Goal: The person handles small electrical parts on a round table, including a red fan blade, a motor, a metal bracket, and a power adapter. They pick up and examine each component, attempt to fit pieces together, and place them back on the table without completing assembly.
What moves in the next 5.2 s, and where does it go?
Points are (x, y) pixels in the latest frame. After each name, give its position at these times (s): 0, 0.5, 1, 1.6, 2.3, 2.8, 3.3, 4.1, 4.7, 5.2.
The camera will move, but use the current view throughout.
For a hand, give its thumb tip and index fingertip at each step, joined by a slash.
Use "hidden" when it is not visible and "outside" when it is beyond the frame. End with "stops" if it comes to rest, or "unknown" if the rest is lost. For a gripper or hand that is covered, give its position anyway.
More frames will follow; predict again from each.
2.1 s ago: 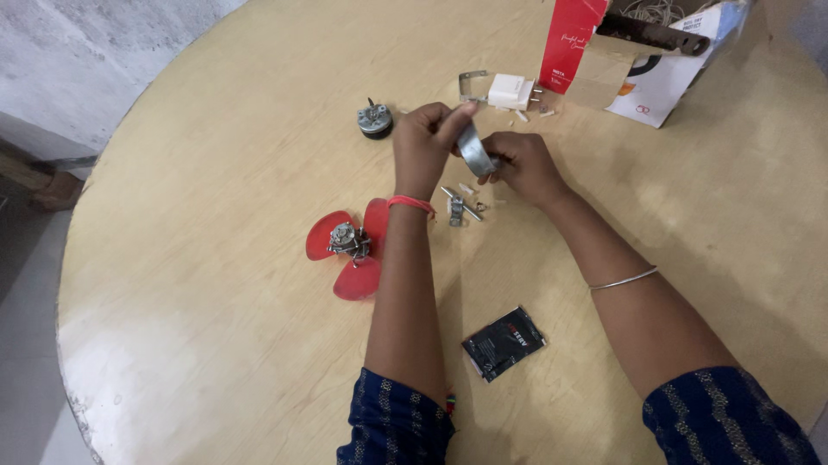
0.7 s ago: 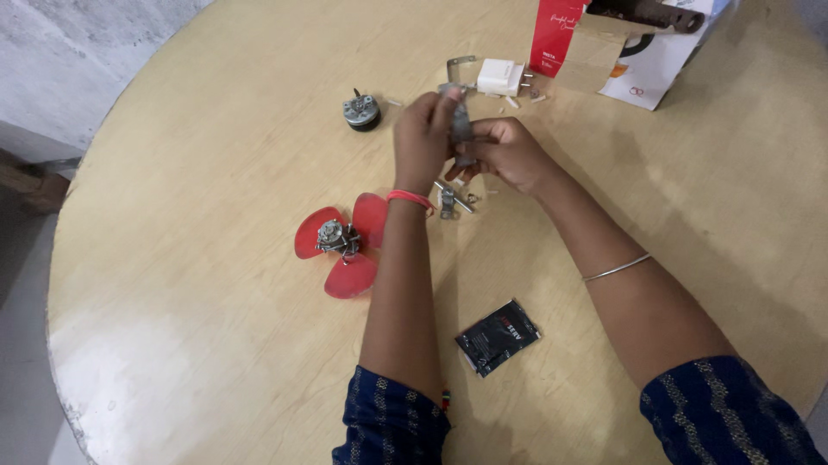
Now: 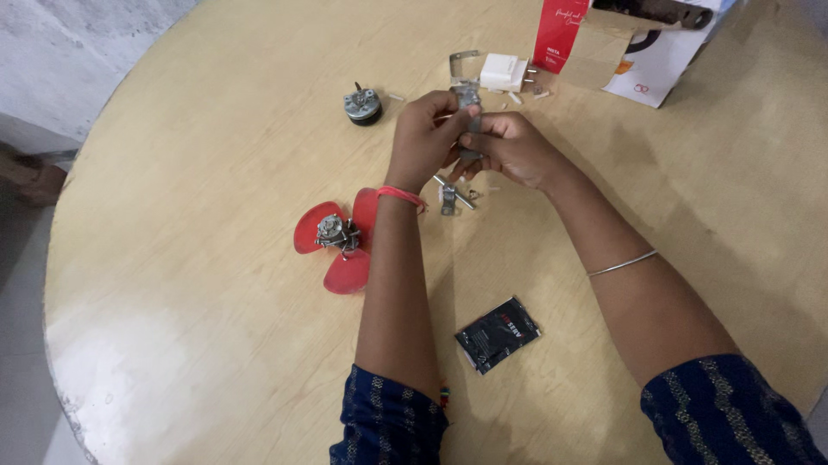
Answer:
wide curved metal saddle bracket: (470, 124) (473, 115) (474, 108) (477, 114) (474, 109) (471, 101) (470, 97) (444, 84) (440, 92) (432, 71)
left hand: (474, 108)/(467, 119) (475, 105)/(472, 98) (465, 99)/(466, 95) (468, 98)/(472, 100) (469, 104)/(475, 103) (449, 95)/(452, 82) (461, 92)/(452, 83) (470, 73)/(459, 71) (435, 75)/(440, 71) (414, 51)/(386, 53)
right hand: (465, 136)/(453, 141) (467, 129)/(457, 116) (471, 115)/(461, 105) (477, 113)/(468, 109) (479, 100)/(474, 106) (483, 101)/(474, 104) (478, 106)/(485, 123) (464, 124)/(459, 86) (462, 141)/(449, 128) (477, 103)/(458, 86)

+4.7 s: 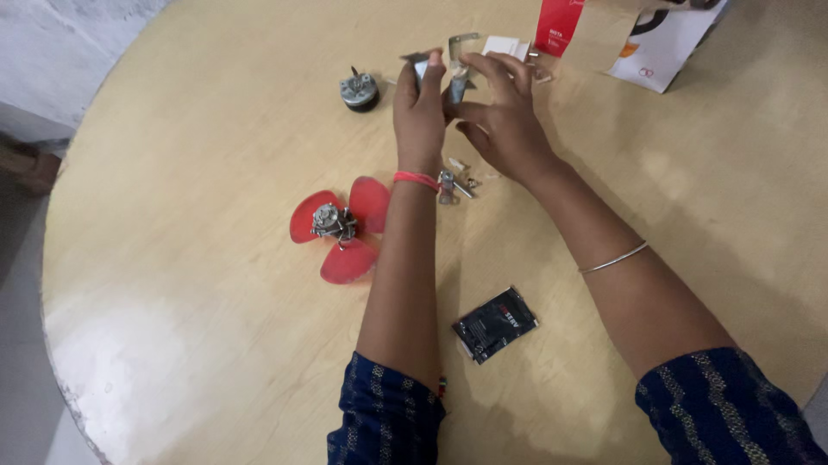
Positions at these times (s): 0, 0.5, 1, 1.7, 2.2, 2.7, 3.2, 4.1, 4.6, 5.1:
wide curved metal saddle bracket: (440, 75) (431, 52) outside outside hidden hidden hidden hidden hidden hidden
short metal rod: (462, 187) (462, 187) (462, 187) (462, 187) (462, 187) (462, 187) (452, 161) (473, 95) stops
left hand: (434, 57)/(440, 53) (412, 30)/(383, 33) (568, 36)/outside (546, 55)/(479, 11) (477, 58)/(436, 25) (436, 146)/(436, 142) (451, 130)/(455, 121) (470, 76)/(472, 101) (480, 81)/(474, 113) (473, 73)/(464, 106)
right hand: (462, 127)/(448, 114) (478, 87)/(459, 68) outside outside (559, 34)/(555, 26) (461, 182)/(465, 166) (469, 144)/(469, 140) (503, 91)/(494, 86) (509, 84)/(499, 85) (509, 84)/(499, 84)

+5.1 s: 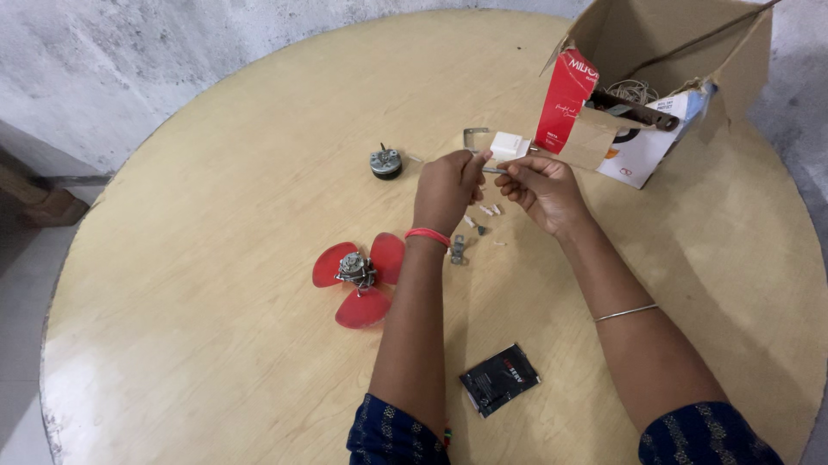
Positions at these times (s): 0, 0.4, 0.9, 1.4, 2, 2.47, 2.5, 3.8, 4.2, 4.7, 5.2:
short metal rod: (494, 171) (496, 171) (498, 172) (497, 172) (496, 173) (492, 173) (492, 173) (490, 176) (496, 164) (563, 133) (626, 102)
left hand: (489, 156)/(479, 180) (494, 159)/(484, 177) (494, 162)/(486, 171) (492, 160)/(482, 181) (490, 164)/(483, 184) (490, 174)/(482, 180) (490, 175)/(483, 178) (491, 160)/(484, 175) (494, 150)/(486, 168) (524, 162)/(508, 128) (538, 180)/(514, 125)
right hand: (515, 167)/(506, 166) (514, 168)/(507, 167) (514, 168)/(507, 167) (516, 166)/(507, 167) (514, 166)/(507, 167) (515, 165)/(508, 166) (516, 164)/(508, 166) (505, 171)/(497, 167) (509, 159)/(501, 158) (550, 132)/(542, 115) (601, 126)/(627, 84)

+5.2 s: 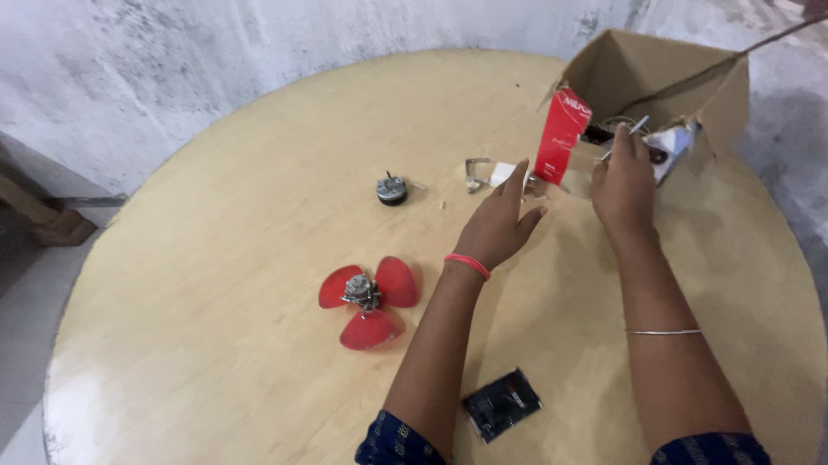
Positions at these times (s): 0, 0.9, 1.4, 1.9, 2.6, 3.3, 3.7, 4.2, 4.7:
thin metal strip with ring clamp: (474, 169) (474, 169) (473, 163) (472, 168) (502, 185) (499, 169) (512, 172) stops
left hand: (545, 209)/(522, 157) (490, 202)/(477, 175) (464, 201)/(469, 200) (466, 182)/(470, 174) (494, 182)/(496, 163) (508, 182)/(504, 165) (512, 187)/(508, 180) (512, 185)/(508, 188) (515, 183)/(517, 181)
right hand: (604, 160)/(627, 121) (610, 128)/(599, 119) (478, 171)/(485, 162) (483, 178)/(486, 170) (521, 166)/(516, 168) (518, 158)/(514, 159) (520, 155)/(516, 159) (523, 159)/(518, 159) (526, 159)/(523, 156)

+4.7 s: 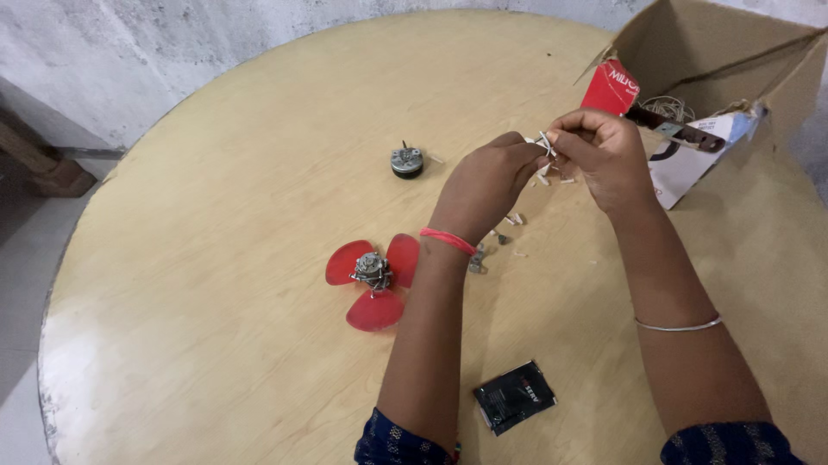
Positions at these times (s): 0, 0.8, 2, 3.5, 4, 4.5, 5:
thin metal strip with ring clamp: (546, 145) (551, 139) (547, 153) (539, 158) (543, 162) (546, 151) (549, 148)
left hand: (543, 161)/(544, 159) (539, 159)/(539, 150) (549, 170)/(541, 174) (535, 165)/(526, 175) (537, 155)/(528, 184) (542, 158)/(552, 162) (541, 154)/(550, 166)
right hand: (554, 135)/(550, 131) (566, 132)/(561, 131) (551, 145)/(550, 145) (544, 159)/(550, 152) (553, 156)/(556, 147) (558, 151)/(555, 131) (552, 146)/(551, 125)

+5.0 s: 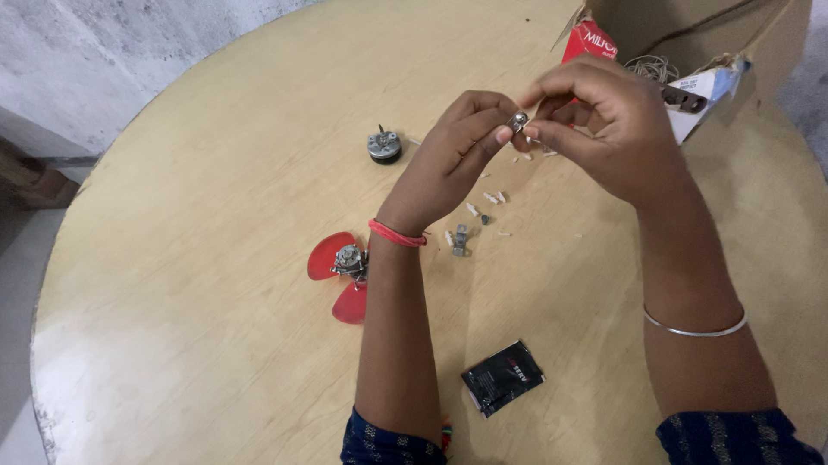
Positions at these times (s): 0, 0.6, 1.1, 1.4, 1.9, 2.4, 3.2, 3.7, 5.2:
thin metal strip with ring clamp: (519, 123) (536, 121) (540, 98) (563, 99) (570, 96) (569, 97) (594, 76) (590, 81) (602, 69)
left hand: (513, 129)/(525, 141) (527, 146)/(526, 124) (509, 131)/(527, 102) (552, 148)/(540, 139) (557, 132)/(550, 116) (558, 136)/(547, 121) (555, 121)/(559, 99) (547, 120)/(554, 91) (532, 94)/(541, 58)
right hand: (524, 119)/(521, 96) (561, 93)/(559, 83) (591, 66)/(592, 46) (571, 72)/(588, 37) (579, 59)/(615, 35) (574, 66)/(638, 5) (601, 56)/(658, 39) (581, 68)/(586, 83) (580, 75)/(570, 50)

